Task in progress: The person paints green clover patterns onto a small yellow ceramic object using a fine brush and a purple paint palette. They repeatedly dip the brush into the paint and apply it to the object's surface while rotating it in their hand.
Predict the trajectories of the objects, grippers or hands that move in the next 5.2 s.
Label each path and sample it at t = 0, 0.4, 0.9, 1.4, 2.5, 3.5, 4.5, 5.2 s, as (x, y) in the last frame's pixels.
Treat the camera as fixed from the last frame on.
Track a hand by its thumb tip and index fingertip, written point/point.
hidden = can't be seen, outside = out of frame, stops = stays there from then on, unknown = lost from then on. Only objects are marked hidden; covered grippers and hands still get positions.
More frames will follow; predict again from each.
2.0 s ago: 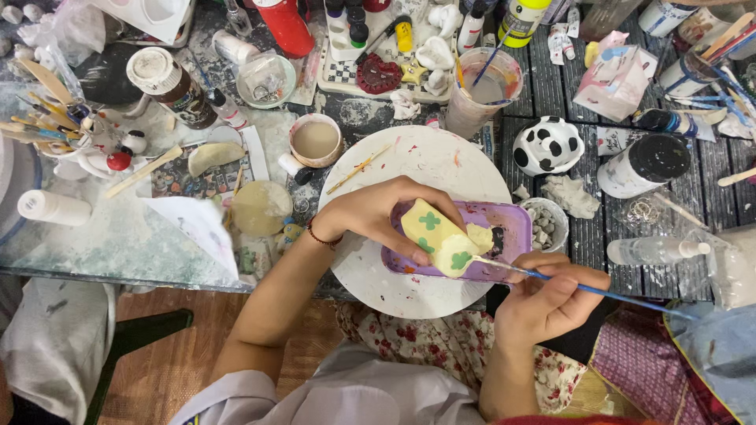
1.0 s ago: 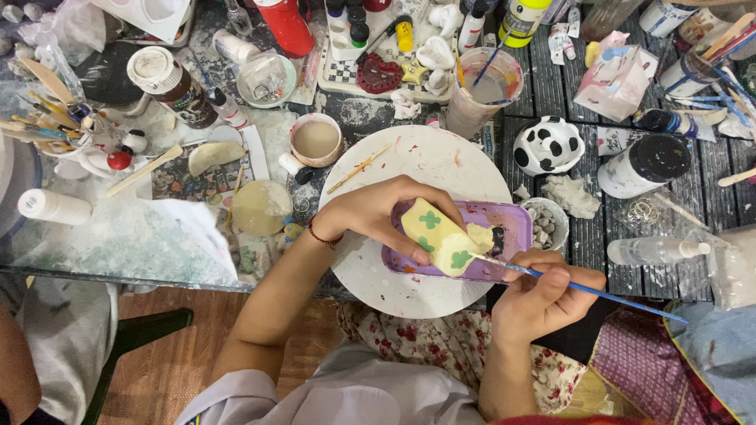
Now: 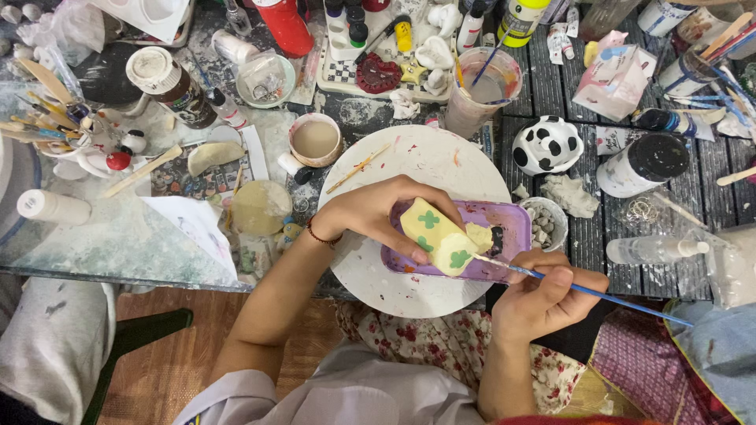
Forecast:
yellow ceramic piece with green clovers: (437, 236) (437, 236) (436, 241) (435, 242) (436, 243) (434, 242) (433, 244) (445, 212)
fine blue paintbrush: (579, 288) (580, 290) (568, 284) (565, 286) (566, 309) (564, 312) (570, 311) (564, 326)
left hand: (422, 265)/(457, 228) (422, 265)/(457, 228) (420, 270)/(456, 238) (420, 270)/(456, 238) (419, 267)/(453, 238) (419, 269)/(453, 239) (418, 269)/(453, 240) (429, 248)/(473, 174)
right hand: (565, 274)/(555, 275) (568, 274)/(557, 277) (554, 279)/(544, 273) (538, 273)/(536, 266) (530, 300)/(538, 279) (528, 299)/(538, 283) (535, 294)/(545, 283) (556, 316)/(562, 295)

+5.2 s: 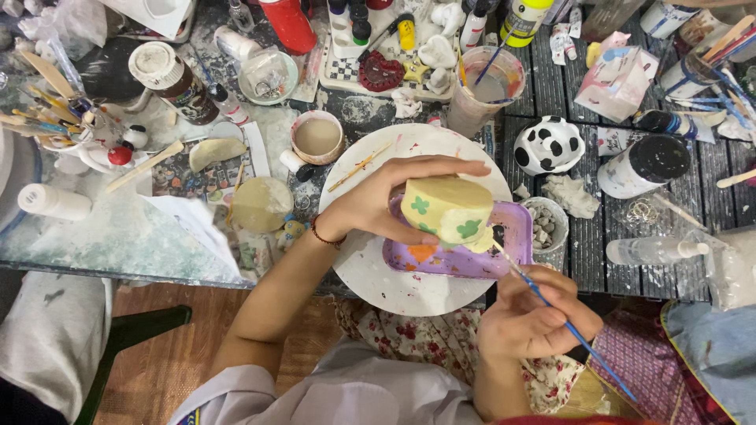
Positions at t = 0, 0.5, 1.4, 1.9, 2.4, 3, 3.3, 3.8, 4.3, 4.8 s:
yellow ceramic piece with green clovers: (446, 209) (508, 210) (565, 260) (565, 264) (568, 265) (569, 264) (566, 263) stops
fine blue paintbrush: (565, 322) (608, 337) (633, 389) (625, 385) (646, 393) (648, 393) (627, 381) (611, 384) stops
left hand: (431, 245)/(476, 171) (501, 262)/(539, 160) (565, 312)/(612, 211) (559, 311)/(609, 214) (572, 320)/(614, 215) (572, 320)/(615, 215) (565, 314)/(613, 216) (566, 311)/(613, 214) (568, 305)/(614, 208) (568, 300)/(615, 208)
right hand: (557, 313)/(563, 292) (602, 344)/(610, 320) (625, 359)/(635, 357) (627, 358)/(637, 359) (646, 368)/(663, 370) (638, 359)/(657, 368) (626, 367)/(655, 382) (603, 366)/(632, 372) (612, 365)/(641, 374) (605, 360)/(630, 365)

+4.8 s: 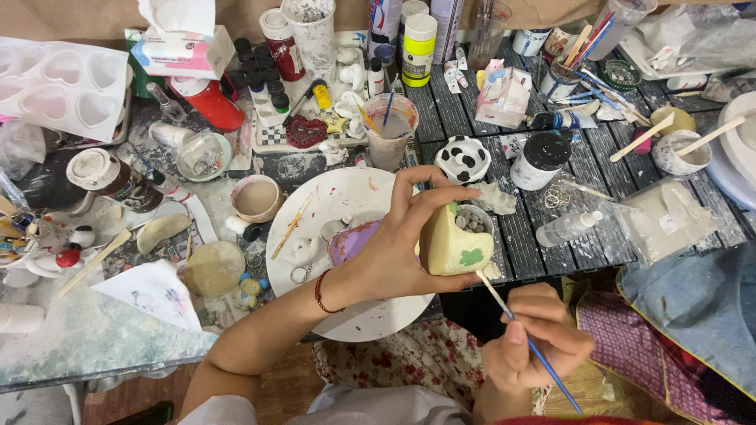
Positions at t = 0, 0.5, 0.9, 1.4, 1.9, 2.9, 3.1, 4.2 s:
fine blue paintbrush: (529, 342) (529, 340) (545, 345) (567, 337) (567, 337) (578, 323) (576, 337) (565, 348)
right hand: (516, 325)/(540, 325) (514, 318)/(541, 318) (530, 322)/(553, 321) (534, 305)/(554, 307) (533, 302)/(551, 304) (552, 296)/(561, 304) (552, 301)/(566, 306) (533, 309)/(554, 312)

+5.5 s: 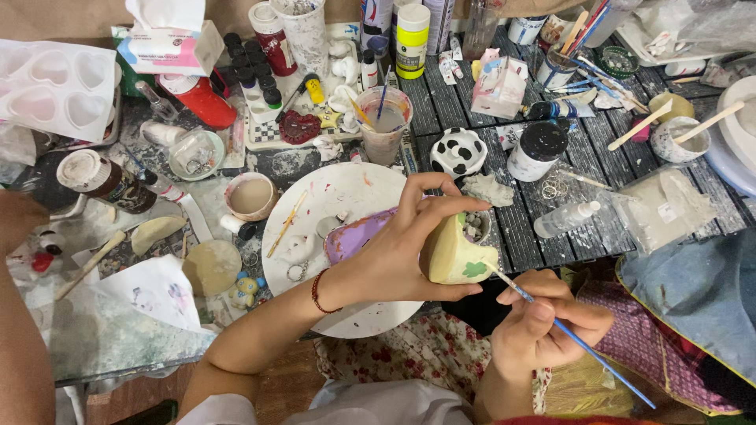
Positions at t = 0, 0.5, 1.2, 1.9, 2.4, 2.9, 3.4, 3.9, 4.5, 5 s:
yellow ceramic piece with green clovers: (459, 251) (460, 251) (459, 249) (460, 249) (456, 247) (455, 242) (454, 235) (457, 233) (454, 233) (406, 206)
fine blue paintbrush: (568, 333) (571, 335) (565, 342) (565, 340) (559, 339) (561, 340) (562, 327) (532, 328) (537, 331) (559, 204)
left hand: (474, 292)/(482, 205) (473, 291)/(481, 204) (472, 290)/(479, 202) (471, 290)/(480, 200) (472, 289)/(477, 201) (468, 287)/(475, 196) (468, 287)/(476, 186) (464, 282)/(472, 186) (460, 277)/(468, 192) (413, 250)/(417, 164)
right hand: (540, 306)/(560, 304) (545, 302)/(560, 305) (544, 308)/(562, 308) (547, 306)/(567, 315) (544, 306)/(562, 315) (543, 302)/(562, 310) (533, 293)/(558, 295) (498, 297)/(524, 294) (503, 282)/(520, 286) (543, 160)/(517, 166)

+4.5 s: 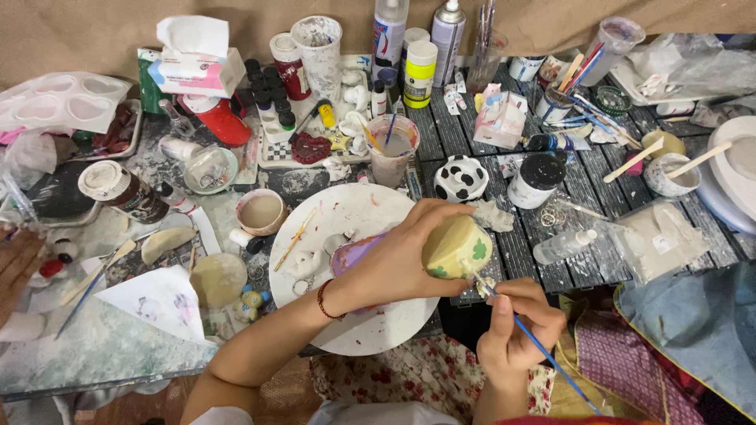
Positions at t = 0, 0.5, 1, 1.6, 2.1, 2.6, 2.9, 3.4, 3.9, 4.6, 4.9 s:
yellow ceramic piece with green clovers: (457, 248) (414, 222) (329, 165) (269, 140) (222, 138) (267, 125) (372, 93) (434, 12) (466, 6) (421, 30) (292, 69)
fine blue paintbrush: (535, 342) (553, 223) (407, 125) (346, 108) (278, 146) (325, 189) (397, 156) hidden hidden (484, 34) (382, 1)
paint-stained plastic rinse cup with brushes: (391, 149) (391, 149) (381, 150) (327, 117) (302, 138) (282, 155) (271, 164) stops
clear jar of thin sculpting tools: (486, 63) (486, 63) (486, 63) (486, 63) (486, 63) (486, 63) (486, 63) (486, 63) (488, 55) (460, 47) (349, 33)
left hand: (463, 289)/(471, 210) (419, 263)/(424, 184) (342, 197)/(323, 134) (289, 165)/(254, 112) (247, 167)/(200, 111) (293, 156)/(245, 89) (393, 107)/(360, 55) (450, 6)/(431, 3) (487, 0)/outside (437, 27)/(411, 17) (306, 67)/(291, 45)
right hand: (502, 296)/(518, 300) (539, 184)/(515, 188) (373, 164)/(393, 114) (310, 129)/(327, 71) (258, 177)/(255, 124) (300, 183)/(291, 140) (386, 152)/(371, 135) (442, 63)/(423, 73) (474, 49)/(485, 39) (468, 40)/(467, 17) (352, 27)/(362, 13)

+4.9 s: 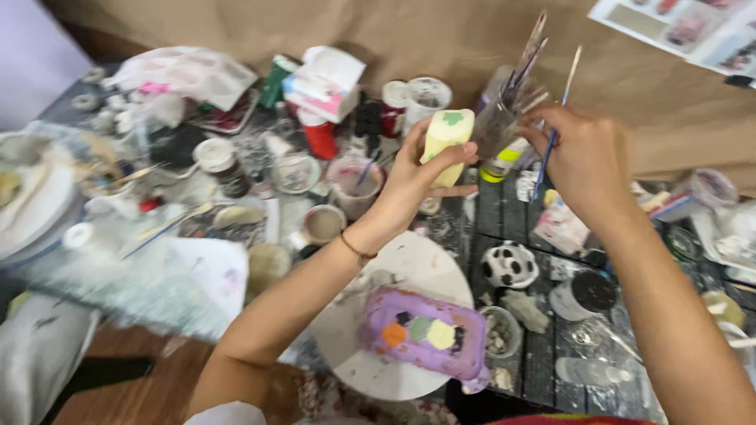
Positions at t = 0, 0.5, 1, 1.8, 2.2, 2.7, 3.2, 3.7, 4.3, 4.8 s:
yellow ceramic piece with green clovers: (446, 145) (277, 227) (273, 253) (246, 264) (226, 253) (212, 248) (201, 245) (156, 262) (192, 247) (192, 257)
fine blue paintbrush: (556, 124) (276, 150) (263, 197) (232, 199) (228, 197) (226, 195) (230, 203) (174, 198) (213, 189) (162, 170)
clear jar of thin sculpting tools: (501, 122) (250, 144) (244, 179) (207, 172) (208, 184) (202, 188) (205, 188) (170, 222) stops
left hand: (463, 154)/(454, 123) (287, 235)/(280, 202) (288, 262)/(278, 226) (261, 272)/(240, 225) (239, 260)/(228, 220) (226, 253)/(217, 214) (208, 249)/(217, 217) (154, 265)/(166, 229) (203, 251)/(197, 216) (212, 262)/(193, 218)
right hand: (516, 131)/(531, 124) (246, 155)/(256, 147) (243, 198)/(252, 190) (201, 187)/(210, 179) (201, 198)/(210, 188) (198, 201)/(196, 184) (207, 202)/(206, 191) (186, 237)/(167, 227) (192, 171)/(187, 153) (142, 146)/(144, 140)

